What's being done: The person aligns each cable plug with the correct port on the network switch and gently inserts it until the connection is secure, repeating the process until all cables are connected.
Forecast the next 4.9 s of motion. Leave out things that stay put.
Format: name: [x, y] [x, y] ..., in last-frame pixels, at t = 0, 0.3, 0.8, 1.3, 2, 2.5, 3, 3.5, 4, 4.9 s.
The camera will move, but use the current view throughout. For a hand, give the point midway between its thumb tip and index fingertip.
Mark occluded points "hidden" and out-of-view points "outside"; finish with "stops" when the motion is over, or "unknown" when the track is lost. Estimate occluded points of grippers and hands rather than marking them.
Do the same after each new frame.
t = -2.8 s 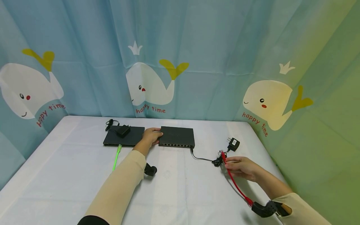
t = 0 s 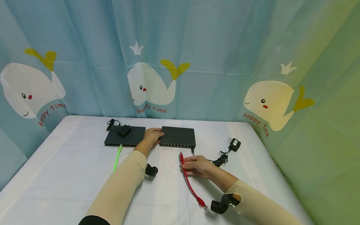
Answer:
red ethernet cable: [187, 182] [185, 179] [182, 178] [180, 175] [179, 173] stops
right hand: [189, 164] [187, 162] [184, 159] [183, 158] [183, 156] [182, 156] [182, 155] [182, 153] [182, 154] [184, 158]

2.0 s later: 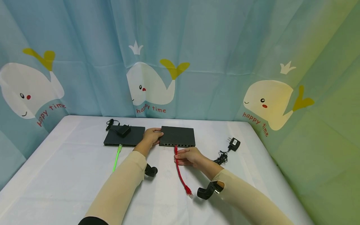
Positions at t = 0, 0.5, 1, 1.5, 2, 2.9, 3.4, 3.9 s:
right hand: [182, 155] [182, 155] [182, 155] [182, 153] [182, 154] [183, 158] [184, 163] [185, 159]

